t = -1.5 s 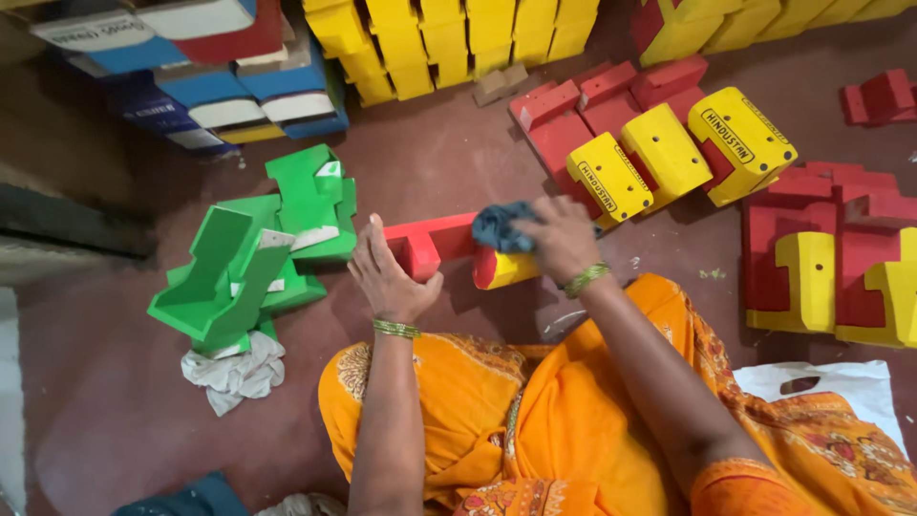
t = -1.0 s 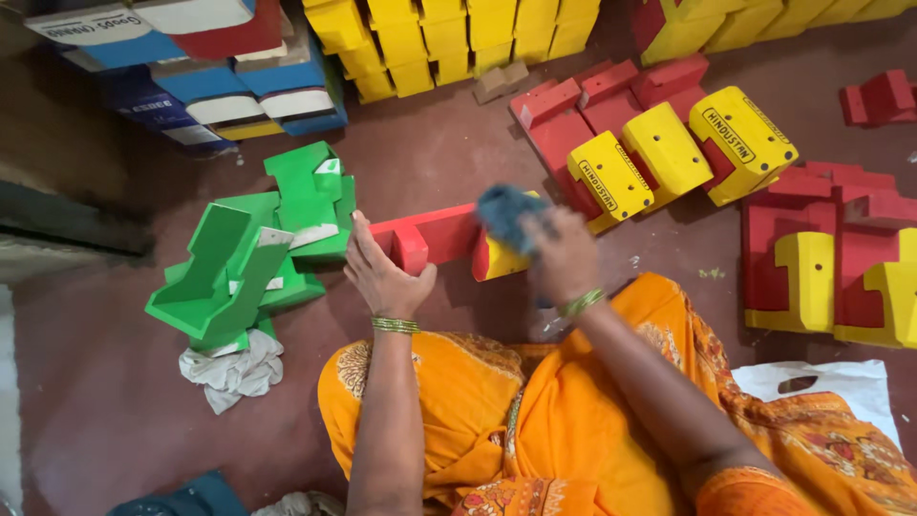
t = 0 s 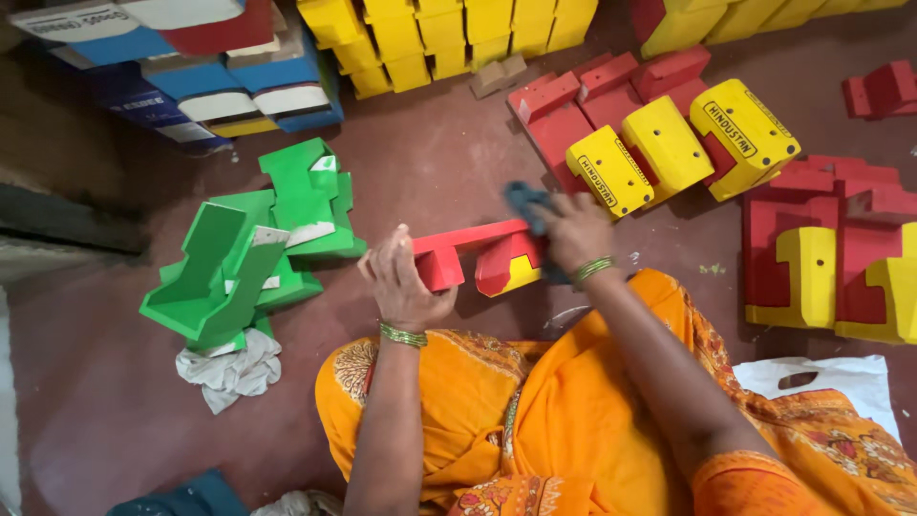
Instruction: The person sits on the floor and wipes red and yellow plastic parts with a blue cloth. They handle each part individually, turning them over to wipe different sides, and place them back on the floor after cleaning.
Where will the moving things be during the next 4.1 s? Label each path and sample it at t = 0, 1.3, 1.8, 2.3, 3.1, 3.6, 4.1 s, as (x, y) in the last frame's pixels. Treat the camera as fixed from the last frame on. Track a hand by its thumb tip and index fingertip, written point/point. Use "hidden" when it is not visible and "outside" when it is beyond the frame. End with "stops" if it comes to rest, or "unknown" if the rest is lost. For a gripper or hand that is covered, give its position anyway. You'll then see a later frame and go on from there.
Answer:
red and yellow toy truck body: (476, 252) (450, 232) (447, 244) (464, 233) (454, 255) stops
blue wiping cloth: (530, 212) (548, 278) (559, 207) (461, 270) (485, 288) (524, 316) (492, 293)
left hand: (453, 268)/(407, 238) (415, 256)/(333, 219) (384, 246)/(364, 231) (397, 261)/(389, 245) (415, 288)/(422, 249) (412, 280)/(414, 232) (414, 291)/(417, 233)
right hand: (556, 228)/(537, 212) (559, 246)/(558, 235) (564, 202)/(571, 184) (471, 280)/(445, 238) (480, 284)/(476, 235) (522, 278)/(504, 248) (498, 293)/(485, 246)

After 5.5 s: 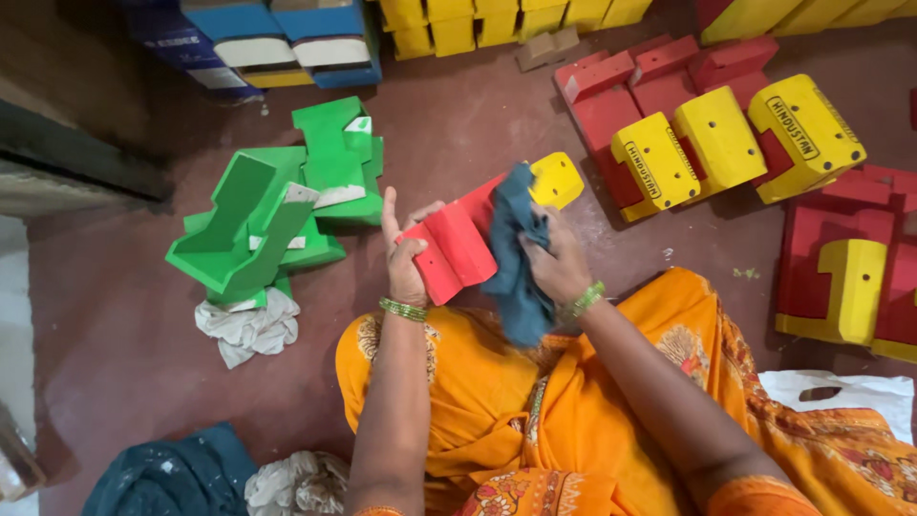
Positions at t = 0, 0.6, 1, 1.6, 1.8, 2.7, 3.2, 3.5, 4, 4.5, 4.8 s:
red and yellow toy truck body: (481, 222) (488, 224) (501, 210) (483, 217) (484, 220) (483, 223) (503, 190) (487, 205) (484, 218) stops
blue wiping cloth: (516, 255) (557, 291) (506, 275) (503, 264) (503, 275) (554, 252) (491, 228) (516, 251) (540, 257) (573, 258) (552, 237)
left hand: (420, 245)/(391, 189) (422, 245)/(390, 188) (434, 259)/(400, 186) (414, 237)/(410, 193) (410, 238)/(413, 200) (413, 238)/(414, 198) (396, 223)/(423, 195) (379, 227)/(422, 207) (378, 224)/(427, 203) (373, 221)/(420, 193) (371, 221)/(420, 191)
right hand: (518, 247)/(508, 215) (544, 271)/(522, 243) (503, 261)/(474, 232) (515, 282)/(518, 247) (517, 281)/(513, 257) (556, 254)/(549, 240) (484, 260)/(465, 229) (462, 290)/(462, 277) (547, 283)/(532, 263) (583, 244)/(579, 209) (562, 244)/(552, 218)

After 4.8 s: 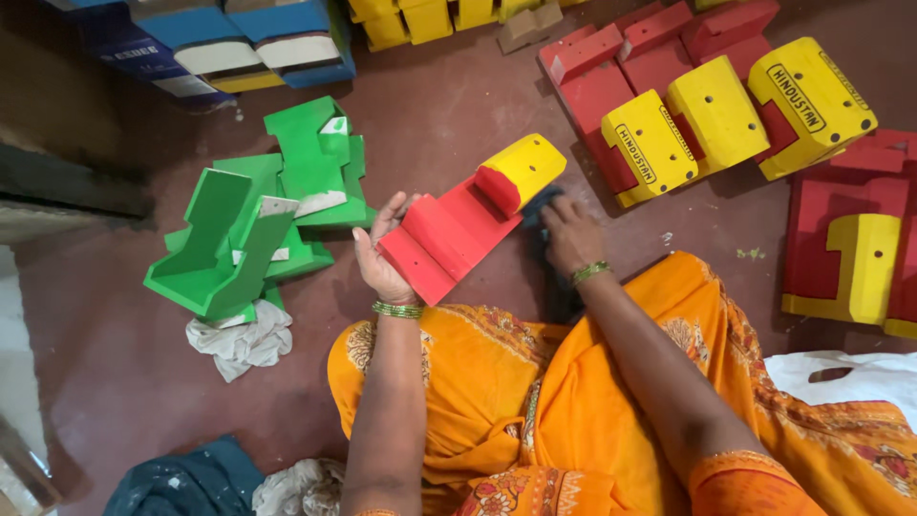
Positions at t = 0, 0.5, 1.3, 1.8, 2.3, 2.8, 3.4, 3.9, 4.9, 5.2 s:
red and yellow toy truck body: (471, 215) (469, 215) (468, 215) (469, 216) (461, 218) (455, 215) (473, 223) (446, 231) (421, 219) (456, 232)
blue wiping cloth: (545, 229) (542, 226) (541, 241) (540, 252) (584, 237) (549, 212) (591, 230) (546, 257) (507, 191) (581, 232)
left hand: (351, 232)/(400, 196) (349, 232)/(398, 197) (351, 233)/(398, 198) (353, 232)/(399, 198) (374, 219)/(381, 226) (375, 203)/(358, 224) (505, 219)/(451, 164) (515, 242)/(503, 179) (496, 226)/(482, 168) (520, 259)/(524, 193)
right hand: (556, 236)/(544, 210) (551, 227)/(543, 212) (544, 235)/(539, 223) (534, 235)/(532, 227) (592, 221)/(582, 193) (569, 189)/(550, 152) (601, 221)/(603, 188) (552, 229)/(542, 203) (530, 206)/(521, 176) (594, 212)/(593, 186)

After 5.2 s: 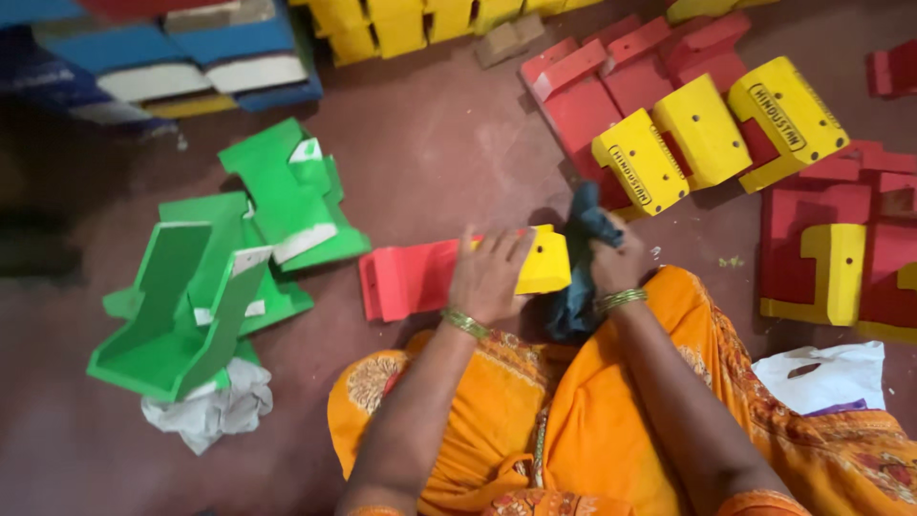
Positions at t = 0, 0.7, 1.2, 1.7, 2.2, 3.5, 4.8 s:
red and yellow toy truck body: (458, 272) (466, 232) stops
blue wiping cloth: (580, 258) (515, 283) (498, 250) (507, 291) (511, 314) (492, 186) (497, 159)
left hand: (529, 296)/(531, 230) (446, 237)/(461, 201) (472, 218)/(464, 222) (471, 216)/(457, 228) (471, 217)/(454, 231) (431, 214)/(407, 190) (434, 218)/(422, 200)
right hand: (592, 238)/(590, 211) (515, 291)/(515, 261) (495, 246)/(496, 234) (494, 267)/(494, 262) (498, 296)/(501, 287) (456, 200)/(435, 184) (465, 171)/(436, 152)

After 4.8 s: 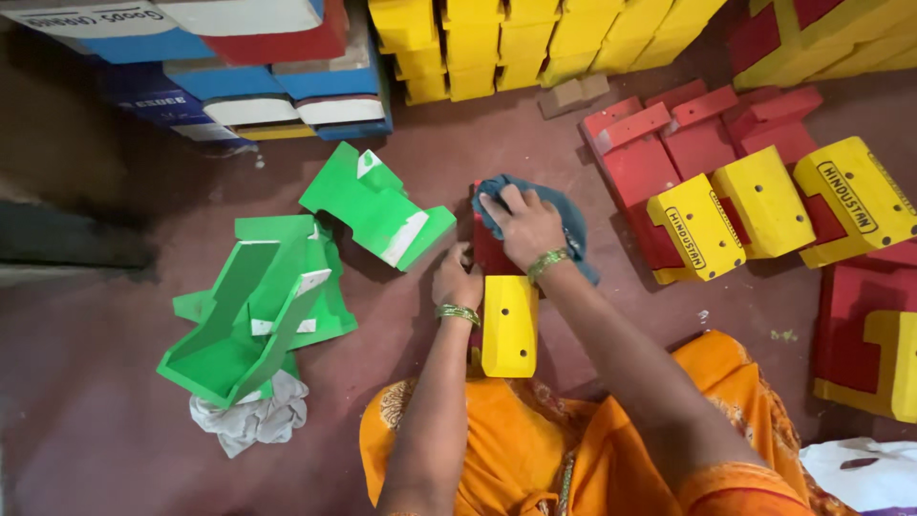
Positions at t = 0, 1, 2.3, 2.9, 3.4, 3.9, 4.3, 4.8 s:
red and yellow toy truck body: (507, 278) (508, 276) (529, 258) (526, 242) (526, 252) (529, 253) (525, 238) (526, 242)
blue wiping cloth: (552, 215) (568, 228) (604, 330) (568, 289) (572, 307) (570, 329) (571, 276) (570, 286)
left hand: (481, 263)/(471, 244) (481, 263)/(470, 248) (524, 276)/(499, 240) (480, 247)/(495, 243) (480, 246)/(492, 244) stops
right hand: (518, 224)/(492, 202) (570, 220)/(557, 207) (596, 311)/(603, 302) (525, 307)/(507, 280) (531, 331)/(511, 307) (534, 369)/(510, 348) (519, 283)/(507, 264) (522, 297)/(509, 280)

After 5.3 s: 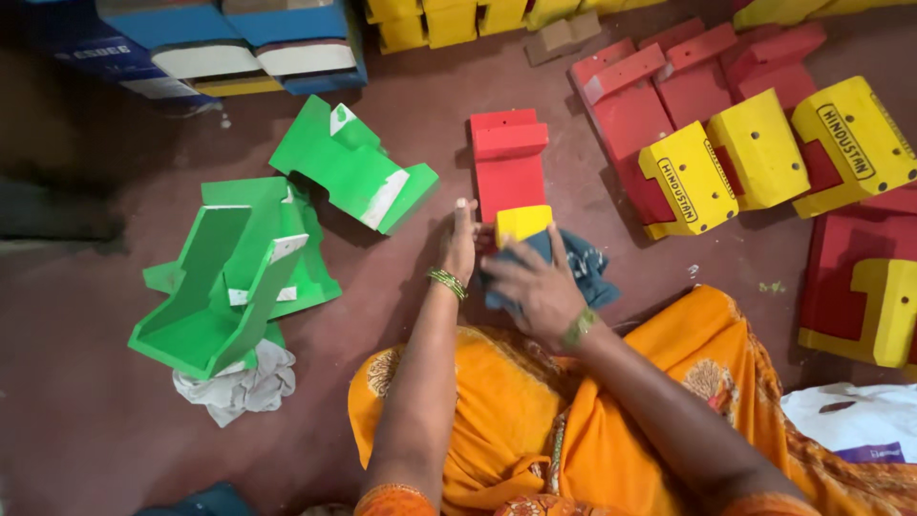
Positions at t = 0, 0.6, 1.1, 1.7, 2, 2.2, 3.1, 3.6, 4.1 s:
red and yellow toy truck body: (513, 205) (534, 214) (534, 214) (534, 214) (534, 214) (534, 214) (534, 214) (534, 214) (526, 208)
blue wiping cloth: (559, 267) (613, 236) (606, 275) (580, 323) (590, 314) (609, 302) (578, 301) (448, 235) (488, 227)
left hand: (458, 199)/(478, 199) (482, 230)/(489, 212) (575, 300)/(566, 263) (575, 302)/(565, 274) (598, 322)/(574, 266) (592, 319)/(565, 249) (571, 296)/(554, 262) (465, 233)/(418, 216) (488, 225)/(470, 199)
right hand: (511, 302)/(496, 288) (666, 192)/(646, 176) (677, 245)/(656, 212) (668, 275)/(693, 218) (620, 323)/(625, 266) (644, 270)/(625, 260) (623, 273)/(610, 252) (567, 227)/(574, 206) (541, 241)/(544, 214)

